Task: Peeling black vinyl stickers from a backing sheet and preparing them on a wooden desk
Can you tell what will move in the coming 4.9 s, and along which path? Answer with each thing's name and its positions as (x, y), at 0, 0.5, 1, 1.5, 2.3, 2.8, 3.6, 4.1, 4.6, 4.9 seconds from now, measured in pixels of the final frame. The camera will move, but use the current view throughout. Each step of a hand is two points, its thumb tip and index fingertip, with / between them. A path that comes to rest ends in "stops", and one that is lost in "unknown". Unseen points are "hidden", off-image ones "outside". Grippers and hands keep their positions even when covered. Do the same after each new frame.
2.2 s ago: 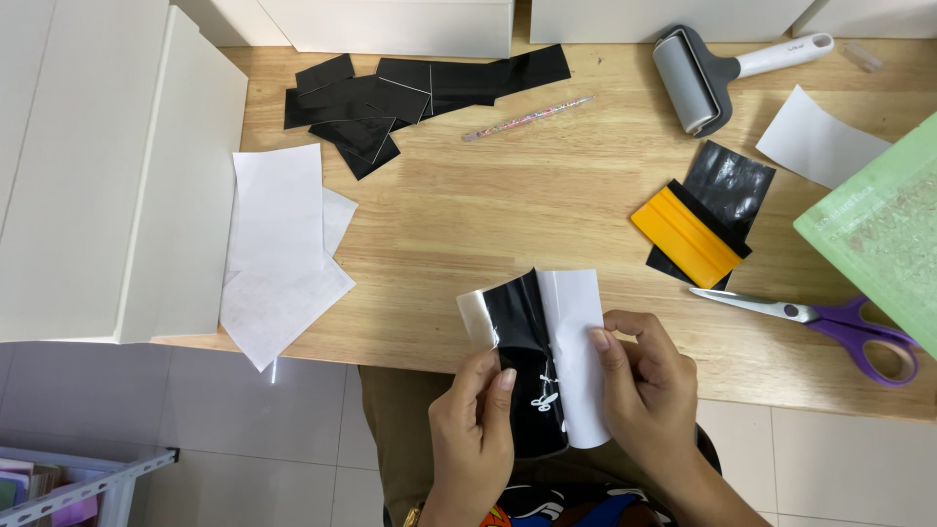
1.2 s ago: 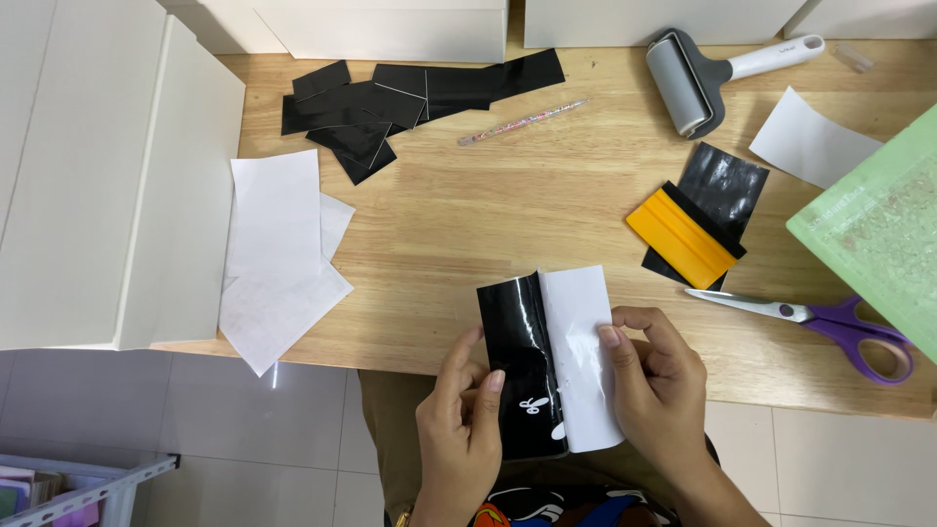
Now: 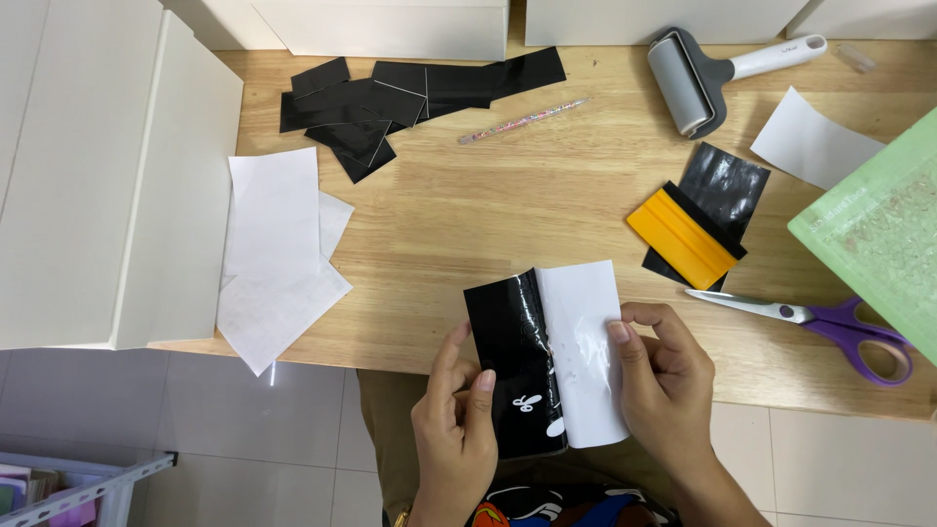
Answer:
black vinyl sticker on clear transfer film: (514, 365) (512, 363) (511, 361) (509, 358) (517, 362) (515, 374) (510, 384) (508, 391) stops
white glossy backing sheet: (583, 354) (586, 353) (586, 352) (590, 349) (595, 353) (600, 365) (601, 373) (605, 377) (611, 375) (615, 375)
left hand: (486, 376)/(464, 326) (484, 375)/(464, 328) (484, 375)/(463, 328) (482, 375)/(458, 326) (477, 371)/(458, 320) (471, 375)/(453, 316) (465, 379)/(444, 314) stops
right hand: (619, 328)/(614, 331) (621, 326)/(615, 330) (627, 324)/(622, 330) (633, 323)/(630, 325) (634, 321)/(631, 319) (629, 328)/(629, 327) (624, 331)/(623, 330) (623, 332)/(621, 337) (628, 332)/(626, 332) (631, 332)/(628, 330)

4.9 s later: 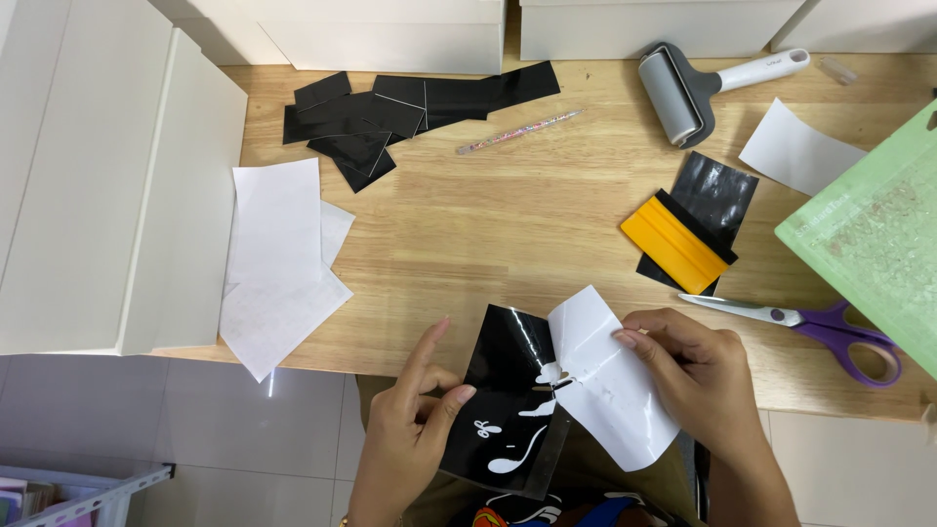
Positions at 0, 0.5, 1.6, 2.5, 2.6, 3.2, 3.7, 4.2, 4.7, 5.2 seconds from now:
black vinyl sticker on clear transfer film: (507, 398) (503, 401) (488, 386) (472, 382) (460, 387) (458, 356) (455, 343) (422, 351) (496, 427) (525, 441)
white glossy backing sheet: (611, 379) (619, 370) (545, 341) (571, 357) (600, 346) (665, 488) hidden hidden hidden hidden
left hand: (466, 390)/(444, 322) (466, 391)/(442, 322) (461, 389)/(447, 333) (432, 385)/(419, 329) (419, 386)/(404, 330) (418, 362)/(386, 322) (411, 357)/(399, 325) (385, 381)/(368, 356) (470, 477)/(400, 493) outside/(351, 420)
right hand: (625, 337)/(623, 335) (636, 331)/(631, 330) (519, 380)/(522, 347) (557, 366)/(554, 364) (580, 352)/(578, 341) (645, 480)/(636, 475) (650, 410)/(648, 400) (637, 422)/(643, 400) (574, 461)/(575, 369) (603, 444)/(619, 378)

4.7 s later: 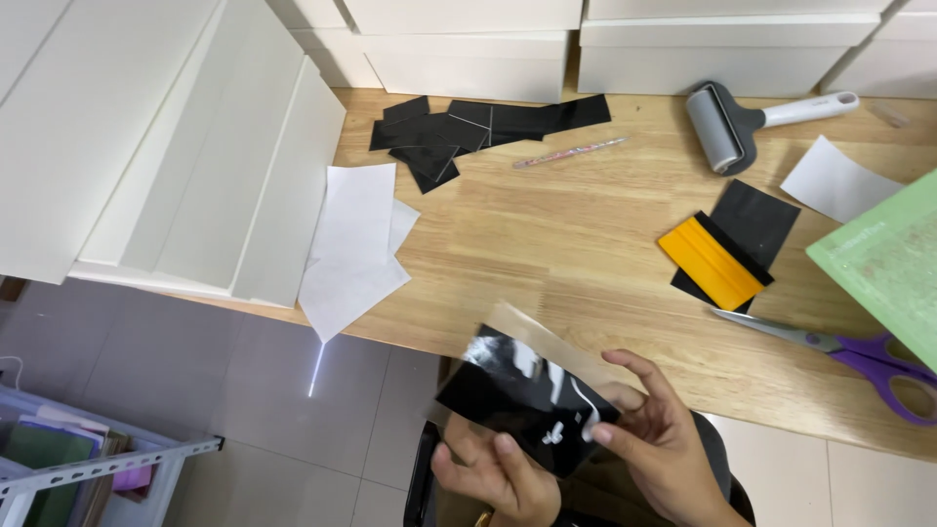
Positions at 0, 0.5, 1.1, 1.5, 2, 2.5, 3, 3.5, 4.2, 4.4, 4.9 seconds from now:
black vinyl sticker on clear transfer film: (527, 395) (552, 408) (612, 420) (603, 412) (612, 429) (582, 409) (586, 357) (583, 355) (591, 374) stops
left hand: (499, 435)/(438, 435) (464, 455)/(405, 369) (528, 480)/(538, 483) (504, 470)/(527, 480) (527, 459)/(563, 394) (539, 407)/(556, 405) (566, 408)/(576, 399) (571, 406)/(582, 397) (554, 403)/(570, 391) stops
right hand: (594, 434)/(604, 357) (625, 430)/(645, 371) (733, 442)/(714, 441) (734, 427)/(708, 427) (659, 394)/(663, 347) (749, 368)/(764, 338) (578, 387)/(582, 384) (593, 384)/(589, 386) (620, 383)/(624, 377) (592, 404)/(611, 380) (606, 384)/(599, 384)

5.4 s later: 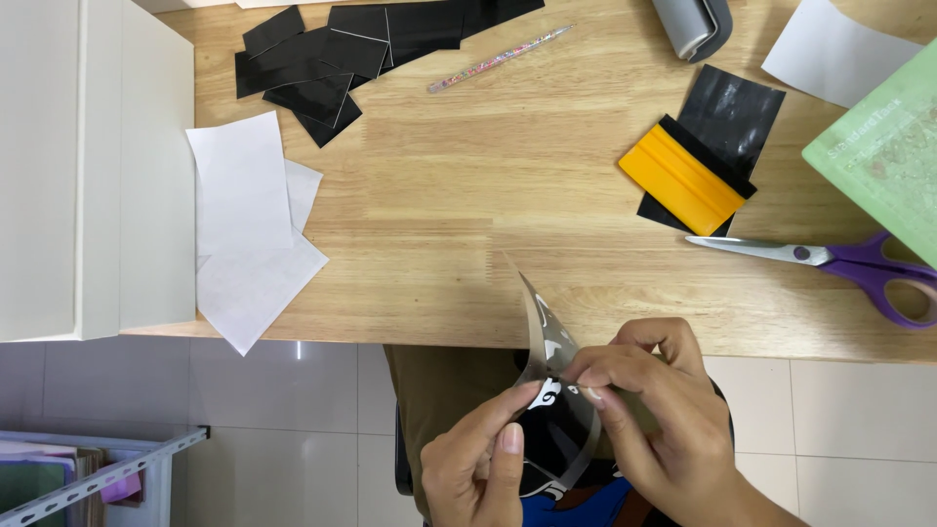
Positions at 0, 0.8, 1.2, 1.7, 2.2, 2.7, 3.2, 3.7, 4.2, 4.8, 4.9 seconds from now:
black vinyl sticker on clear transfer film: (559, 389) (531, 367) (539, 365) (529, 360) (558, 364) (564, 367) (553, 373) (527, 372) (554, 361) (540, 360) (541, 360)
small curled white paper scrap: (571, 389) (658, 257) stops
small jagged white paper scrap: hidden (509, 384) (533, 387) (530, 385) (546, 398) (562, 387) (580, 376) (624, 231) stops
left hand: (512, 425)/(529, 385) (484, 417)/(498, 389) (521, 426)/(531, 407) (523, 428)/(535, 404) (519, 433)/(534, 407) (499, 426)/(509, 393) (492, 418)/(498, 380) (481, 416)/(490, 376) (518, 424)/(536, 389) (524, 425)/(542, 393) (527, 425)/(542, 392)
right hand: (592, 383)/(581, 381) (621, 341)/(624, 321) (539, 411)/(538, 398) (545, 411)/(539, 401) (559, 403)/(556, 393) (587, 372)/(588, 373) (605, 369)/(608, 376) (655, 276)/(670, 283) (554, 404)/(556, 390) (556, 394)/(557, 387) (558, 393)/(557, 387)

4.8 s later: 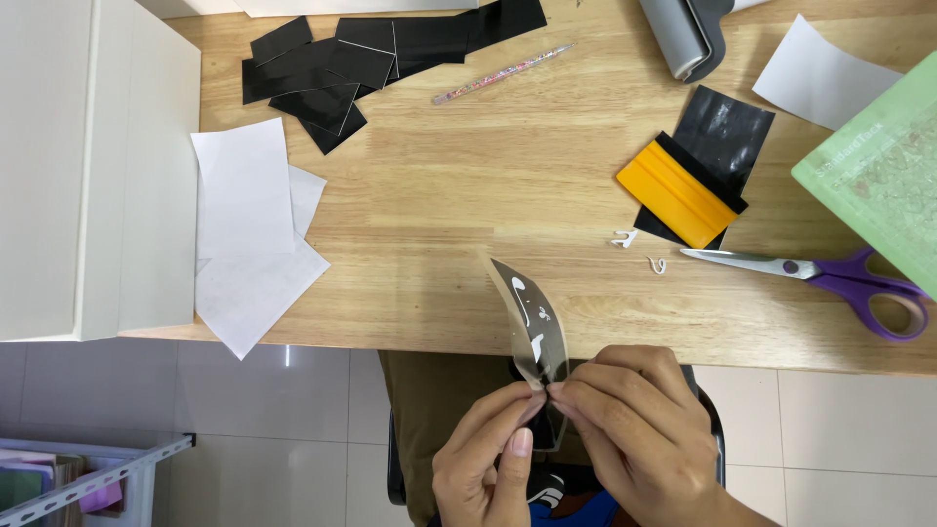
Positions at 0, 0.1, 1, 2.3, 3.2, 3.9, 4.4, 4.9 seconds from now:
black vinyl sticker on clear transfer film: (540, 362) (541, 361) (545, 365) (580, 371) (559, 375) (545, 383) (548, 385) (525, 379)
small wedge-shaped white paper scrap: hidden hidden hidden (554, 370) (548, 394) (540, 397) (580, 384) (634, 281)
long thin white paper strip: hidden hidden hidden (572, 318) (544, 343) (525, 350) (526, 343) (497, 335)
left hand: (523, 425)/(541, 395) (526, 426)/(540, 394) (523, 432)/(543, 398) (489, 441)/(501, 421) (522, 425)/(476, 382) (522, 423)/(495, 408) (498, 415)/(501, 401) (481, 407)/(495, 403)
right hand: (556, 394)/(556, 387) (557, 394)/(557, 387) (561, 405)/(555, 398) (613, 385)/(669, 312) (545, 422)/(543, 410) (548, 415)/(541, 409) (599, 380)/(600, 380) (642, 304)/(619, 296)

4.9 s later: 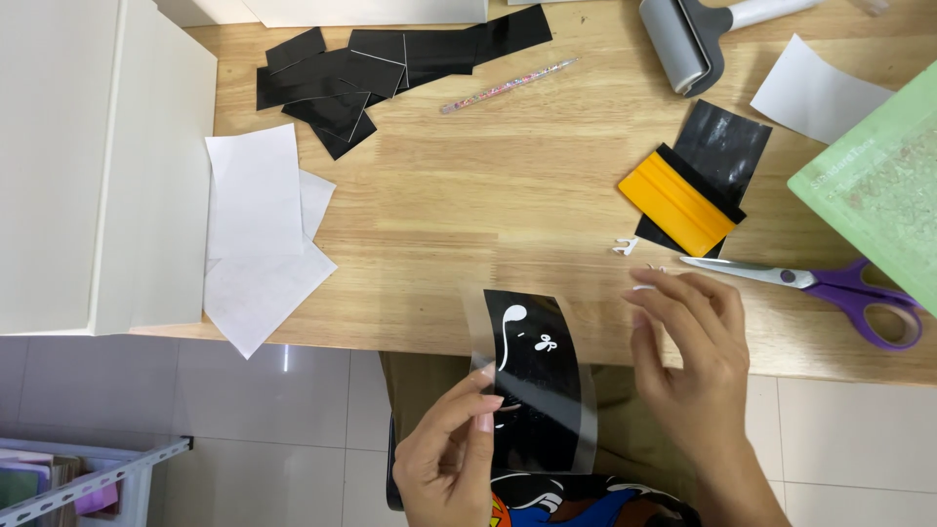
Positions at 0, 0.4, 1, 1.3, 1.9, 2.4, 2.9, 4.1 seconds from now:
black vinyl sticker on clear transfer film: (533, 384) (546, 383) (539, 373) (546, 378) (571, 405) (572, 404) (572, 397) (530, 384)
long thin white paper strip: (505, 340) (535, 361) (533, 370) (541, 372) (613, 359) (629, 347) (632, 340) (645, 278)
left hand: (489, 411)/(503, 407) (523, 431)/(541, 425) (517, 426)/(549, 431) (516, 429)/(551, 430) (517, 427)/(535, 418) (503, 419)/(515, 397) (501, 411)/(510, 375) (497, 410)/(493, 374)
right hand: (648, 312)/(626, 303) (550, 402)/(548, 391) (555, 405)/(554, 400) (563, 403)/(559, 398) (653, 343)/(649, 351) (690, 333)/(687, 341) (711, 326)/(701, 336) (693, 292)/(698, 271)

